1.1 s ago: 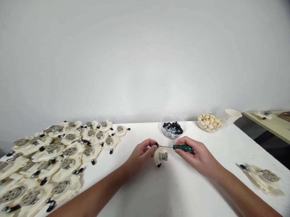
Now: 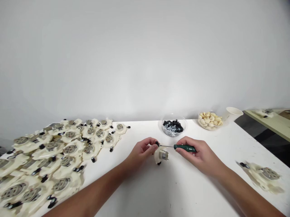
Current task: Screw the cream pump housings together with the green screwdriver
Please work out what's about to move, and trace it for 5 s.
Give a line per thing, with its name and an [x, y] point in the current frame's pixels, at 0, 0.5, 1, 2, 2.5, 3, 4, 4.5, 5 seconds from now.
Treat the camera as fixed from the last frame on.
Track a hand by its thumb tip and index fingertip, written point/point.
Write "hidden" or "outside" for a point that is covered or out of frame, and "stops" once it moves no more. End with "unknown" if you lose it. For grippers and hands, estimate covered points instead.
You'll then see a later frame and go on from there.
green screwdriver: [180, 147] [180, 150] [180, 150] [179, 150] [179, 151] [179, 149] [178, 149] [178, 146] [174, 150]
right hand: [178, 149]/[177, 150] [177, 154]/[175, 150] [175, 149]/[177, 156] [177, 153]/[176, 152] [175, 148]/[182, 157] [175, 144]/[182, 156] [174, 148]/[178, 153] [175, 145]/[178, 151] [170, 152]/[179, 159]

